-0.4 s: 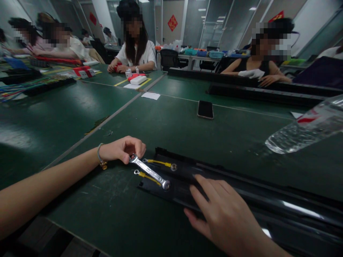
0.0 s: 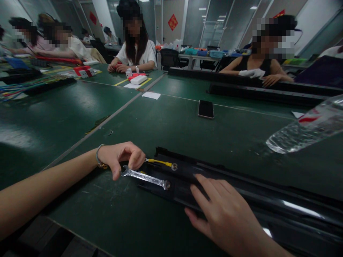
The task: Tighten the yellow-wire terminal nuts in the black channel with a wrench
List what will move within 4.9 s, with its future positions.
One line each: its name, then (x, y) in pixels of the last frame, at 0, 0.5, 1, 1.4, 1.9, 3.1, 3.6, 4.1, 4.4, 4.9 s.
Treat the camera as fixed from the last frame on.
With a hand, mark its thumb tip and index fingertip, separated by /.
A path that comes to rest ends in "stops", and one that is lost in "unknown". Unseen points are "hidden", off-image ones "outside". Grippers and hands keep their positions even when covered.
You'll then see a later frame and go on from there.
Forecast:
silver combination wrench: (146, 178) (144, 181) (148, 175) (151, 170) (150, 172) (148, 176) stops
left hand: (116, 181)/(127, 168) (110, 191)/(123, 173) (120, 175)/(129, 165) (131, 163)/(139, 157) (128, 166)/(136, 159) (120, 177)/(129, 165) (121, 175)/(130, 165) stops

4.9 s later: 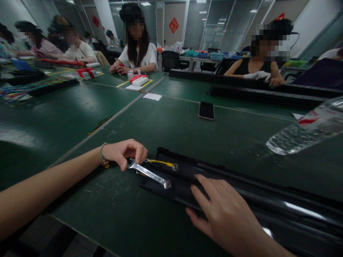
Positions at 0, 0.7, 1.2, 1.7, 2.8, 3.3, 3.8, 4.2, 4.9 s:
left hand: (124, 173)/(134, 164) (126, 172)/(138, 166) (129, 168)/(137, 167) (131, 165)/(137, 168) (137, 157)/(134, 168) (135, 161)/(132, 157) (134, 158)/(137, 152) (129, 164)/(137, 159) (123, 172)/(132, 166)

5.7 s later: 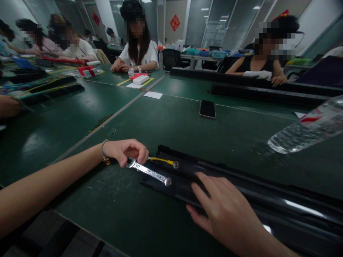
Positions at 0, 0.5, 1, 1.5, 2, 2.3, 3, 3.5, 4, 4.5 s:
left hand: (123, 170)/(136, 164) (126, 169)/(138, 166) (125, 168)/(138, 167) (125, 168)/(138, 168) (126, 168)/(139, 170) (126, 167)/(139, 171) (131, 162)/(139, 172) (133, 161)/(141, 172) (124, 169)/(136, 169) (122, 171)/(136, 166)

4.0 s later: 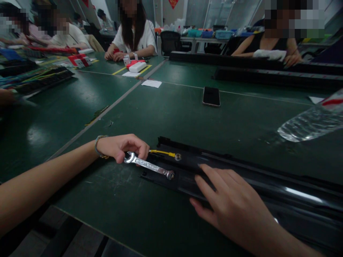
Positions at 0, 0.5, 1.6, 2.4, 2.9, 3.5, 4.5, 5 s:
left hand: (121, 164)/(136, 162) (120, 166)/(136, 159) (118, 166)/(137, 159) (120, 166)/(137, 160) (116, 171)/(138, 163) (115, 171)/(137, 163) (119, 168)/(137, 165) (121, 166)/(138, 166)

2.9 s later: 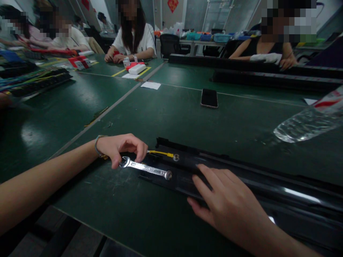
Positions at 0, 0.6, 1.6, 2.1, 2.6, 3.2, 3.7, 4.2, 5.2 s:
left hand: (115, 171)/(137, 163) (114, 171)/(136, 163) (118, 168)/(136, 165) (120, 165)/(137, 166) (122, 163)/(137, 167) (125, 160)/(138, 167) (125, 159)/(139, 169) (120, 165)/(136, 166) (120, 166)/(136, 166)

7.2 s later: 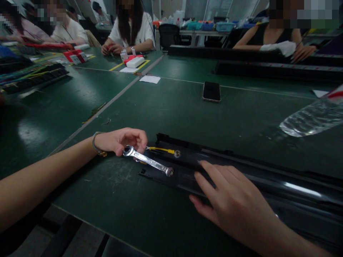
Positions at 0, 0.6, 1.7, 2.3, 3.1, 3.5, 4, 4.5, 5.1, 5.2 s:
left hand: (121, 156)/(141, 149) (120, 158)/(137, 152) (118, 163)/(136, 157) (117, 164)/(137, 160) (116, 163)/(137, 162) (119, 161)/(137, 162) stops

